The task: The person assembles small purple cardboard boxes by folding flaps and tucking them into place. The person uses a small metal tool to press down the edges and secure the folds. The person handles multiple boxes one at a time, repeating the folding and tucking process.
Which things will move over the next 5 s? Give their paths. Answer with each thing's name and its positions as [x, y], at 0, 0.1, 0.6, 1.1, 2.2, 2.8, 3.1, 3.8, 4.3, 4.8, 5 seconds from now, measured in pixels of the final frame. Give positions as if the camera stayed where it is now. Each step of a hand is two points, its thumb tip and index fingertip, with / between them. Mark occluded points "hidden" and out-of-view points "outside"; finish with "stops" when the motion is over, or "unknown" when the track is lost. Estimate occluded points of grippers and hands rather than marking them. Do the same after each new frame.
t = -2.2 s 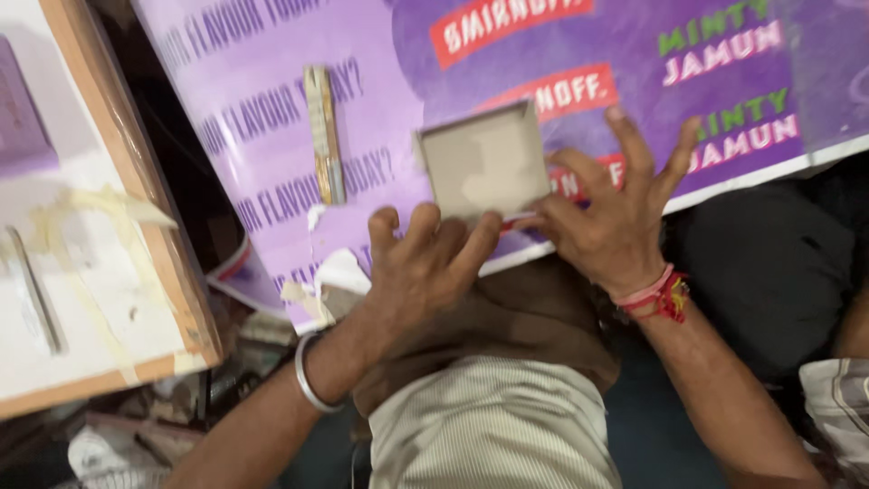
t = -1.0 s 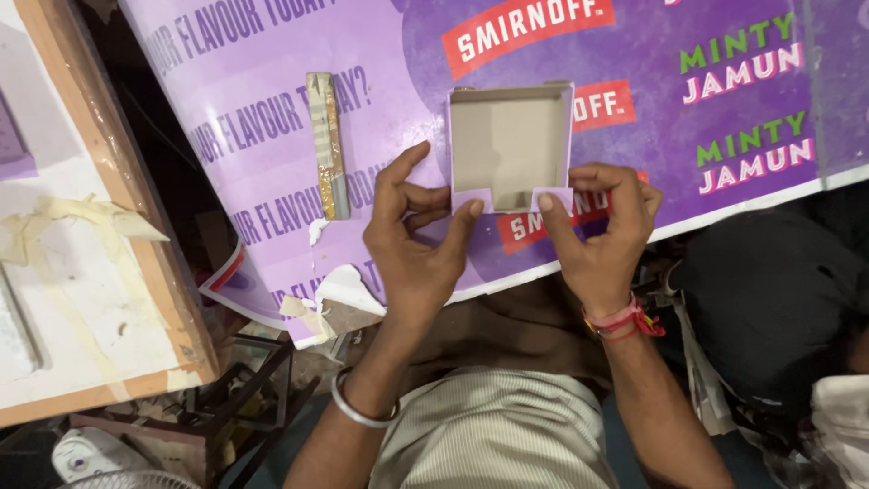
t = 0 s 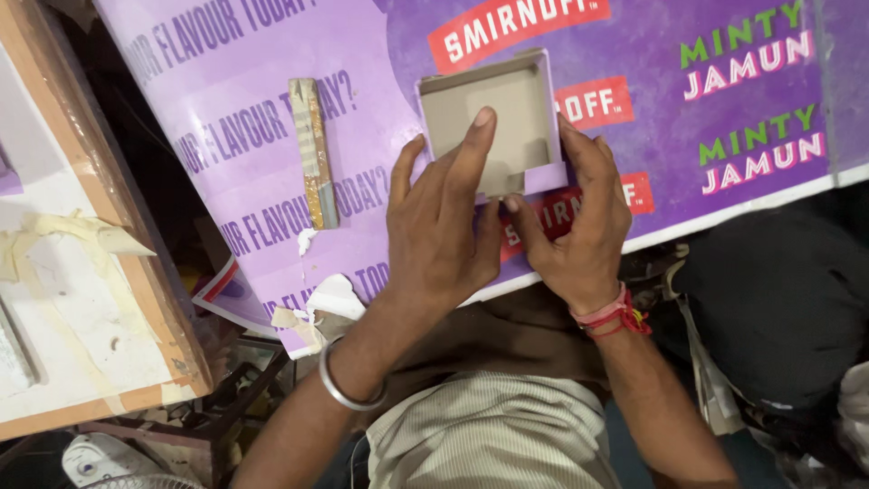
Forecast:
small purple cardboard box: [492, 125] [485, 128] [484, 117] [476, 126] [472, 122] [471, 122] [469, 130] [464, 144] [469, 138] [498, 152] [506, 153]
left hand: [492, 199]/[478, 122] [486, 196]/[473, 133] [476, 175]/[450, 115] [501, 207]/[539, 165] [499, 192]/[535, 131] [498, 179]/[506, 107] [508, 186]/[510, 100] [455, 233]/[389, 106] [425, 194]/[434, 97] [464, 204]/[518, 127] [467, 220]/[522, 128]
right hand: [510, 196]/[570, 129] [503, 201]/[564, 135] [503, 175]/[555, 131] [521, 175]/[556, 125] [524, 191]/[565, 135] [518, 187]/[557, 145] [523, 190]/[553, 148] [472, 201]/[547, 124] [491, 234]/[489, 231] [502, 237]/[491, 214] [516, 234]/[509, 213]

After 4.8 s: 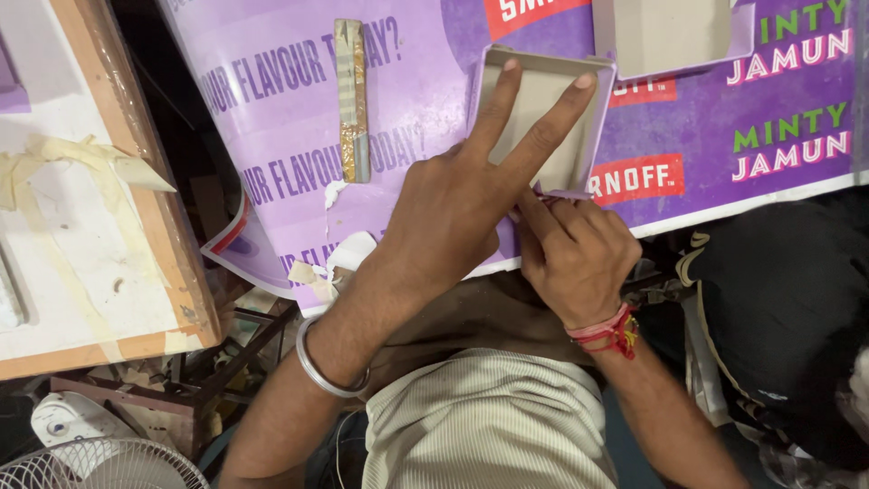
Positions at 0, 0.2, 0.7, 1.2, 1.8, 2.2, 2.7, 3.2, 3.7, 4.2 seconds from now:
small purple cardboard box: [539, 122] [545, 124] [545, 124] [553, 110] [539, 104] [544, 104] [518, 99] [522, 98] [546, 103] [570, 148]
flat tape-wrapped metal tool: [352, 102] [352, 102] [352, 102] [352, 102] [352, 102] [352, 102] [352, 102] [366, 111] [351, 99] [477, 167]
left hand: [497, 173]/[577, 89] [498, 190]/[582, 90] [500, 188]/[583, 110] [519, 179]/[596, 106] [518, 163]/[500, 121] [517, 178]/[539, 150] [385, 107]/[327, 55] [370, 115]/[368, 97] [369, 108]/[353, 76] [457, 177]/[479, 150]
right hand: [528, 213]/[521, 186] [540, 211]/[536, 188] [579, 213]/[548, 178] [607, 210]/[591, 199] [599, 145]/[620, 143] [565, 174]/[588, 169] [544, 188]/[578, 130] [506, 165]/[508, 165] [508, 191]/[553, 146] [549, 224]/[568, 212]

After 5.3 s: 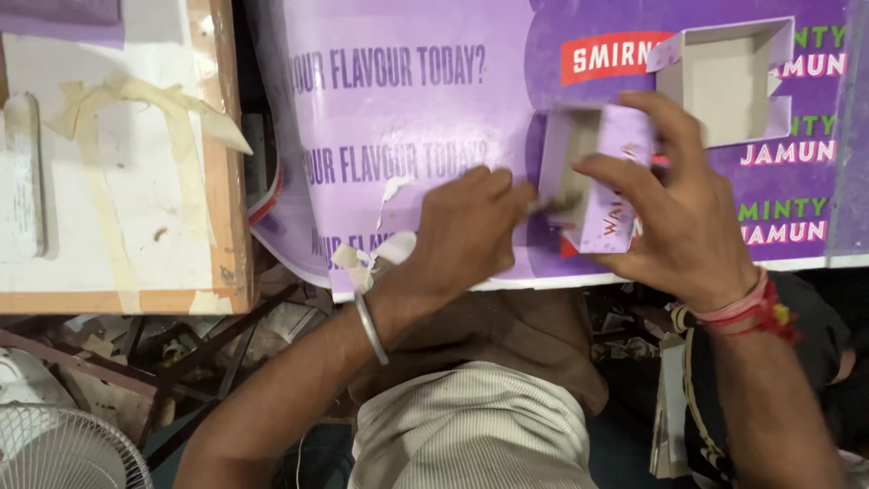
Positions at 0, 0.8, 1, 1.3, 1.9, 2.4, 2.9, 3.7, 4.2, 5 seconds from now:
small purple cardboard box: [597, 177] [595, 227] [596, 228] [600, 224] [611, 227] [608, 226] [598, 223] [591, 223] [585, 210] [615, 213]
flat tape-wrapped metal tool: [540, 205] [543, 192] [544, 181] [553, 184] [561, 213] [556, 239] [555, 254] [536, 173] [520, 170] [550, 213]
left hand: [515, 217]/[525, 205] [512, 206]/[526, 196] [514, 209]/[527, 202] [527, 208]/[546, 184] [530, 229]/[564, 210] [518, 273]/[554, 231] [523, 266]/[552, 239] [498, 201]/[516, 189] [501, 220]/[513, 193] [510, 233]/[540, 208]
right hand: [576, 237]/[587, 168] [585, 282]/[605, 279] [584, 285]/[611, 285] [587, 284]/[619, 283] [588, 290]/[627, 290] [587, 286]/[626, 287] [582, 281]/[614, 279] [563, 304]/[606, 264] [600, 277]/[589, 254] [591, 276]/[584, 272]

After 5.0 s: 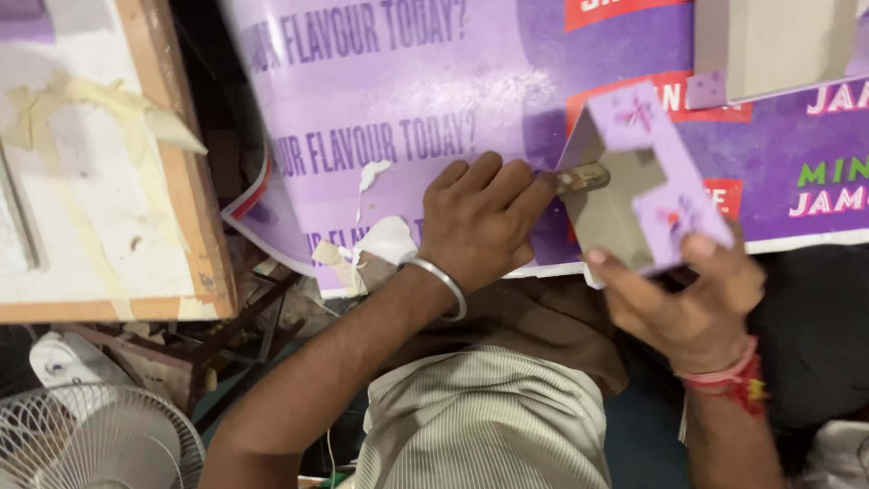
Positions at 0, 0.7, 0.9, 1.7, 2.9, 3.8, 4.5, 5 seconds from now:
small purple cardboard box: [641, 179] [541, 350] hidden hidden hidden hidden hidden hidden
small purple cardboard box: [774, 41] [774, 41] [774, 41] [599, 204] [578, 225] [652, 218] [622, 204] [614, 178]
flat tape-wrapped metal tool: [562, 182] [432, 117] [424, 117] [473, 106] [461, 118] [487, 150] [565, 197] [561, 224]
left hand: [515, 207]/[548, 178] [445, 136]/[428, 120] [450, 135]/[431, 115] [537, 161]/[527, 104] [588, 154]/[660, 109] [519, 148]/[524, 124] [546, 199]/[548, 187] [536, 236]/[552, 212]
right hand: [612, 252]/[599, 254] [626, 409]/[582, 315] [583, 205]/outside [647, 182]/[669, 130] [604, 160]/[660, 122] [639, 325]/[684, 152] [574, 283]/[619, 183] [568, 256]/[604, 153]

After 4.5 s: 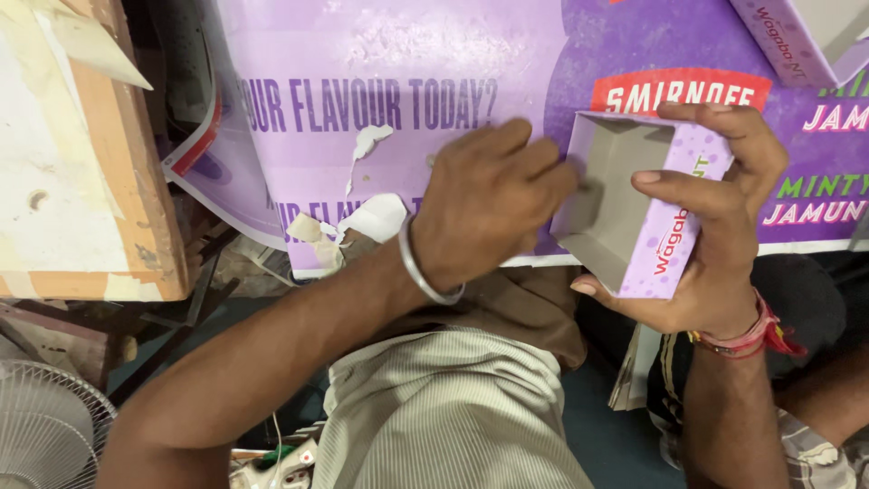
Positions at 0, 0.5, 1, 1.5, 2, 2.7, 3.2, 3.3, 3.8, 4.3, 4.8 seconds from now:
small purple cardboard box: [638, 201] [634, 172] [626, 182] [640, 189] [612, 221] [611, 204] [609, 220] [610, 217] [605, 214] [614, 202] [639, 151]
flat tape-wrapped metal tool: [578, 186] [566, 213] [561, 224] [555, 236] [548, 253] [532, 176] [484, 159] [490, 178] [474, 157] [552, 167] [465, 100]
left hand: [553, 185]/[560, 174] [534, 222]/[558, 200] [558, 129]/[586, 104] [530, 233]/[566, 217] [524, 257]/[541, 249] [521, 195]/[538, 179] [545, 181]/[557, 165] [551, 193]/[562, 182] [533, 153]/[542, 146] [532, 175]/[537, 168] [487, 91]/[468, 61]
right hand: [575, 277]/[645, 181] [571, 248]/[634, 146] [575, 250]/[629, 159] [597, 280]/[653, 155] [642, 204]/[630, 139] [638, 186]/[623, 134] [633, 198]/[623, 144] [634, 193]/[623, 136] [632, 192]/[622, 136] [769, 244]/[771, 112] [638, 203]/[798, 211]

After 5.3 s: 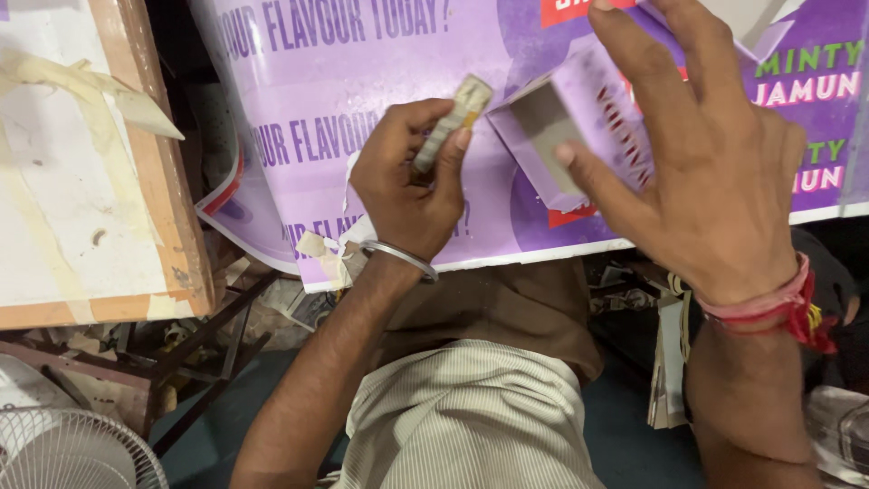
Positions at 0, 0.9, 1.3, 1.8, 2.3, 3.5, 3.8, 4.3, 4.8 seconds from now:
small purple cardboard box: [577, 129] [576, 203] [574, 199] [573, 200] [575, 196] hidden hidden hidden hidden
small purple cardboard box: [740, 19] [740, 19] [740, 19] [740, 19] [740, 19] [636, 112] [565, 175] [548, 207] [551, 210]
flat tape-wrapped metal tool: [448, 130] [465, 167] [529, 233] [467, 153] [508, 233] [393, 146] [405, 131] [410, 143] [410, 143]
left hand: [464, 124]/[452, 109] [519, 158]/[526, 152] [513, 239]/[530, 223] [510, 173]/[528, 146] [503, 235]/[508, 223] [409, 140]/[397, 138] [442, 124]/[424, 89] [545, 165]/[549, 139] [541, 173]/[546, 143]
right hand: [570, 154]/[604, 20] [549, 149]/[554, 134] [555, 133]/[553, 122] [556, 135]/[559, 122] [564, 126]/[569, 124] [525, 229]/[544, 188] [620, 271]/[656, 272] [597, 234]/[609, 220] [567, 257]/[589, 248]

